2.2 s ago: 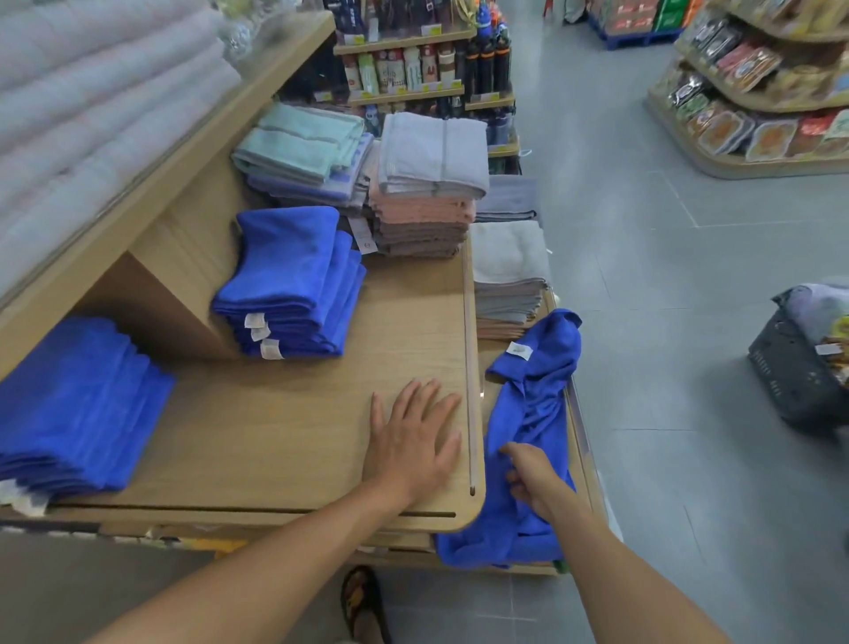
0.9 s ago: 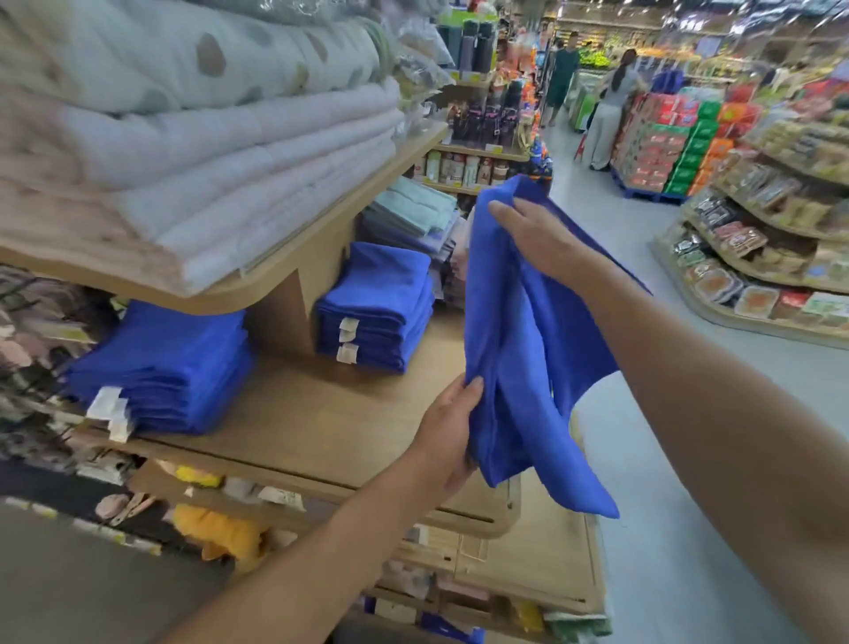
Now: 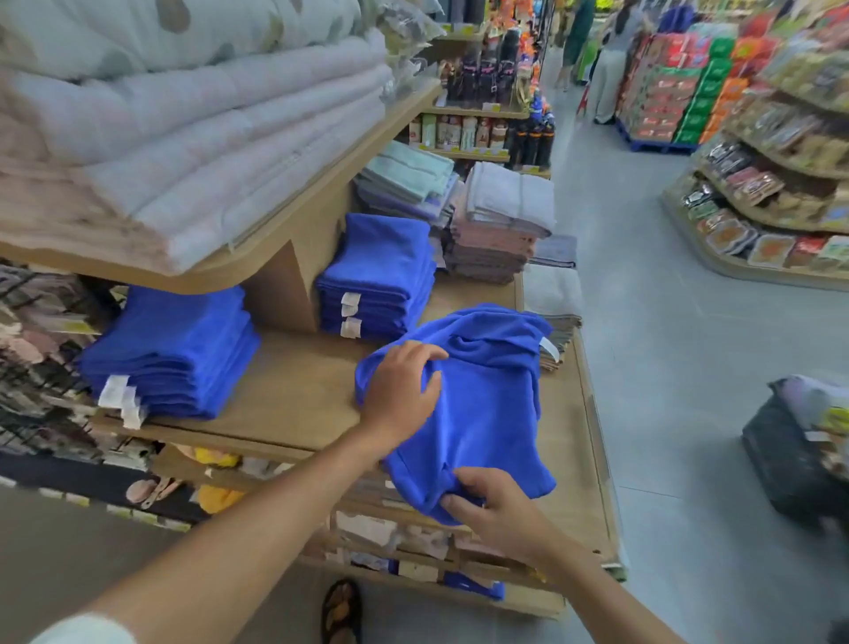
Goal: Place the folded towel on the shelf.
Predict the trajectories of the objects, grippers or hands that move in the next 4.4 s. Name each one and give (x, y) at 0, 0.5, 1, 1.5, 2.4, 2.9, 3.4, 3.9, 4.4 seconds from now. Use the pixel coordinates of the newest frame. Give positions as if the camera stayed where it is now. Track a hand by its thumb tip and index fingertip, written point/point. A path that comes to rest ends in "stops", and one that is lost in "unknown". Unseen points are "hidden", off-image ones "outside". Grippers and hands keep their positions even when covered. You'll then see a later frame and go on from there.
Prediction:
blue towel: (464, 405) (480, 406) (484, 387) (491, 386) (455, 422) (452, 424) (448, 418) (456, 306) (443, 329)
left hand: (432, 375)/(440, 358) (527, 346)/(523, 348) (522, 282)/(532, 287) (500, 288)/(518, 294) (359, 381)/(361, 375) (355, 407)/(363, 404) (341, 382)/(334, 372) (313, 178)/(328, 169) (200, 173)/(211, 165)
right hand: (447, 499)/(460, 512) (478, 476)/(494, 506) (533, 379)/(497, 363) (516, 290)/(522, 290) (540, 498)/(551, 499) (547, 497)/(541, 495) (578, 397)/(571, 372) (685, 214)/(685, 204) (796, 211)/(778, 202)

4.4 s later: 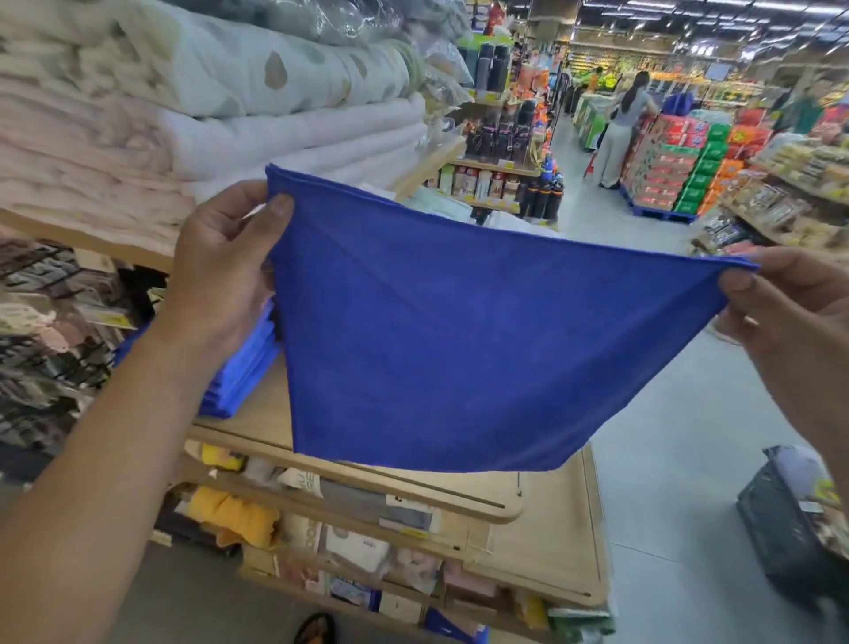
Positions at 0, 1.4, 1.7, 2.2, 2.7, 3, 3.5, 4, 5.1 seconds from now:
blue towel: (471, 339) (412, 399) (407, 408) (409, 440) (407, 436) (408, 438) (405, 423) (412, 425) (339, 416)
left hand: (292, 197)/(302, 192) (332, 309)/(334, 305) (316, 328)/(319, 323) (272, 460)/(298, 454) (372, 420)/(381, 399) (377, 441)/(377, 404) (376, 423)/(378, 389) (401, 448)/(397, 403) (295, 368)/(318, 372)
right hand: (753, 268)/(743, 262) (518, 332)/(522, 335) (527, 367)/(527, 364) (516, 522)/(510, 507) (442, 450)/(441, 425) (433, 445)/(461, 421) (467, 436)/(502, 420) (460, 437)/(500, 429) (323, 360)/(346, 350)

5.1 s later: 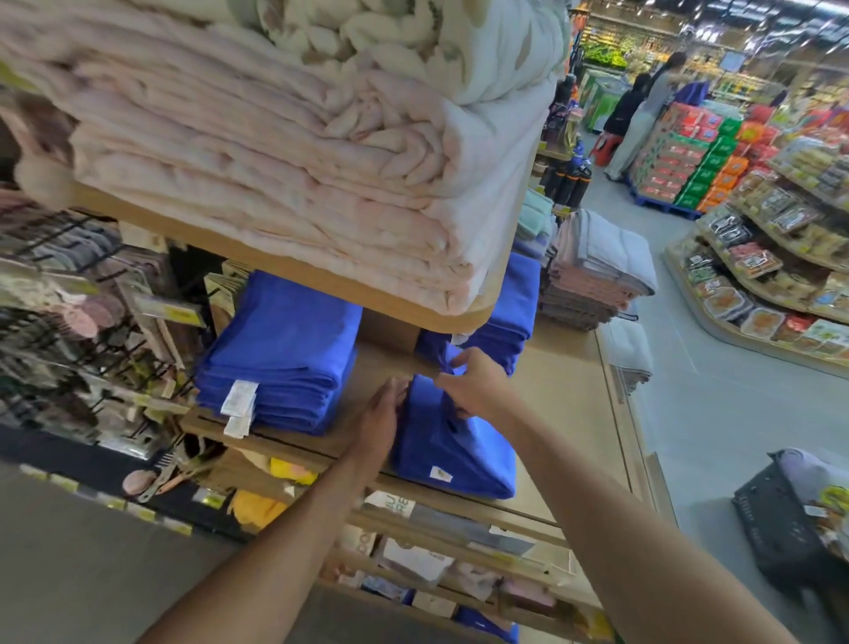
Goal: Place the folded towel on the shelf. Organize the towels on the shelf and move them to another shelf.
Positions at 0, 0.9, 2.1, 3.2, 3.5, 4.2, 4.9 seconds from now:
blue towel: (451, 441) (458, 435) (516, 272) hidden hidden hidden hidden
stack of folded blue towels: (507, 312) (507, 312) (507, 312) (575, 344) (760, 393) outside outside
left hand: (398, 383)/(422, 389) (426, 418)/(413, 378) (507, 267)/(492, 243) (573, 327)/(535, 291) (761, 380)/(718, 319) outside outside
right hand: (436, 379)/(452, 365) (467, 413)/(487, 420) (543, 267)/(541, 282) (610, 339)/(576, 344) (803, 399)/(747, 390) outside outside

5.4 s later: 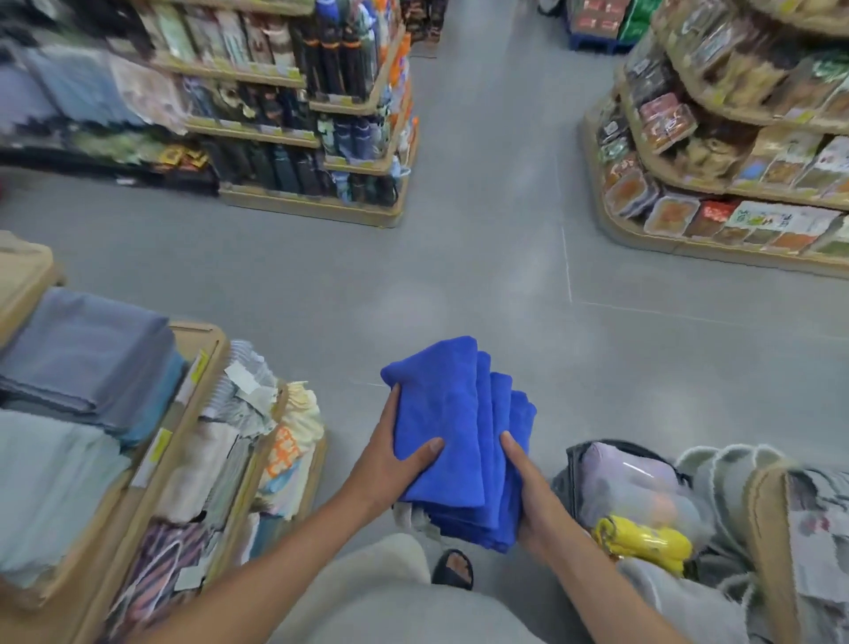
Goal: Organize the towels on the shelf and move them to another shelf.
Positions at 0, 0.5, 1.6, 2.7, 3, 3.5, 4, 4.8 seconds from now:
stack of folded blue towels: (459, 438) (385, 247) (147, 98) outside outside outside outside outside
left hand: (450, 433)/(409, 371) (374, 234)/(329, 214) (135, 86)/(81, 101) outside outside outside outside (221, 220)/(220, 221)
right hand: (494, 432)/(471, 429) (408, 235)/(397, 250) (150, 87)/(153, 118) outside outside outside outside (119, 225)/(131, 230)

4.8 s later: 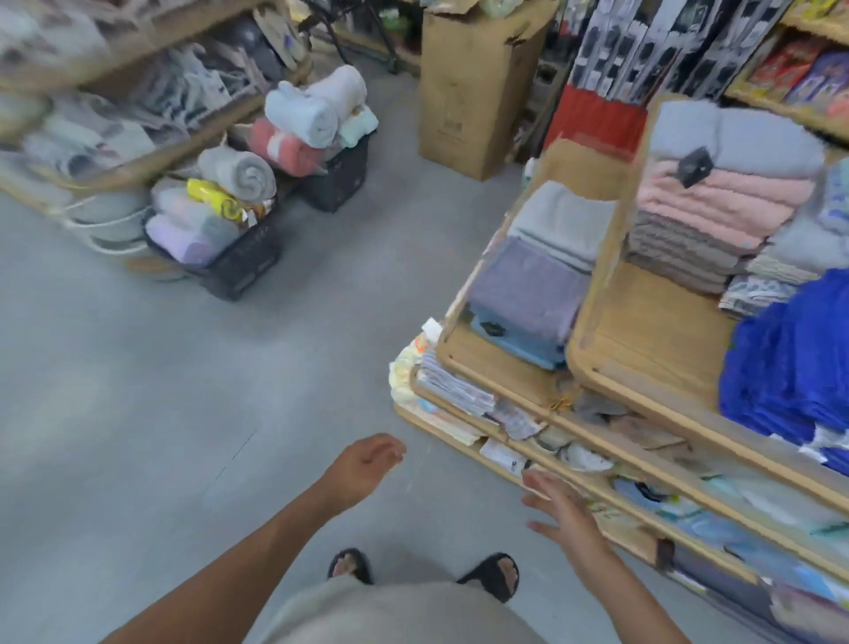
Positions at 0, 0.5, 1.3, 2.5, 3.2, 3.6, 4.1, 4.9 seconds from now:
left hand: (401, 449)/(404, 460) (220, 492)/(230, 493) (185, 262)/(192, 261) (409, 63)/(405, 77) (557, 65)/(560, 64) (639, 77)/(639, 80) (826, 104)/(826, 105) outside
right hand: (533, 476)/(522, 478) (357, 440)/(360, 444) (301, 234)/(299, 236) (475, 93)/(474, 94) (584, 93)/(583, 95) (659, 100)/(656, 106) (820, 91)/(817, 101) outside

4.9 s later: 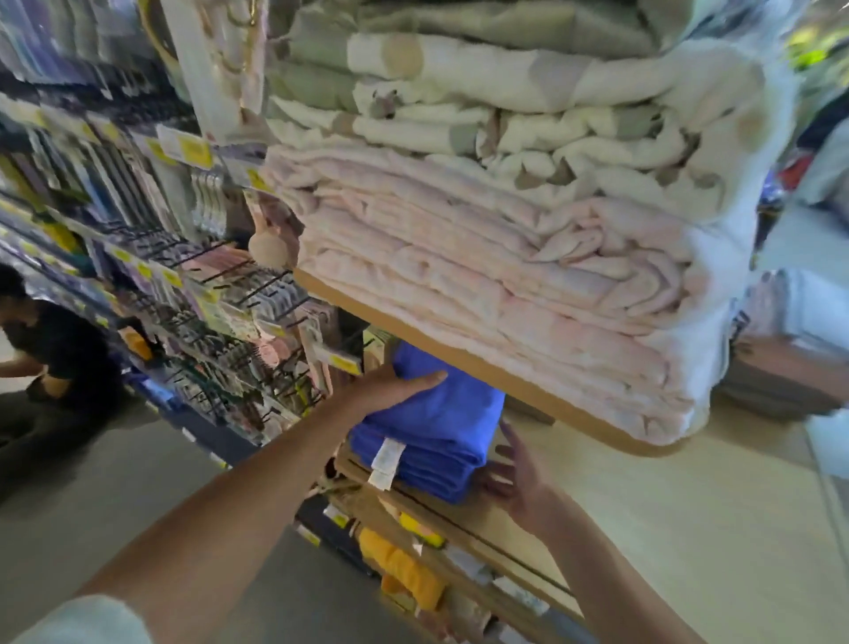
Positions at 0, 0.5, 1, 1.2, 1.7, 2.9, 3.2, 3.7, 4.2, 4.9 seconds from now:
stack of folded blue towels: (431, 418) (418, 418) (566, 506) (753, 600) outside outside outside outside outside outside
left hand: (449, 371)/(419, 372) (412, 376)/(412, 375) (572, 448)/(565, 433) (764, 575)/(747, 558) unknown
right hand: (495, 424)/(486, 450) (457, 408)/(442, 415) (634, 507)/(594, 490) outside/(771, 619) unknown

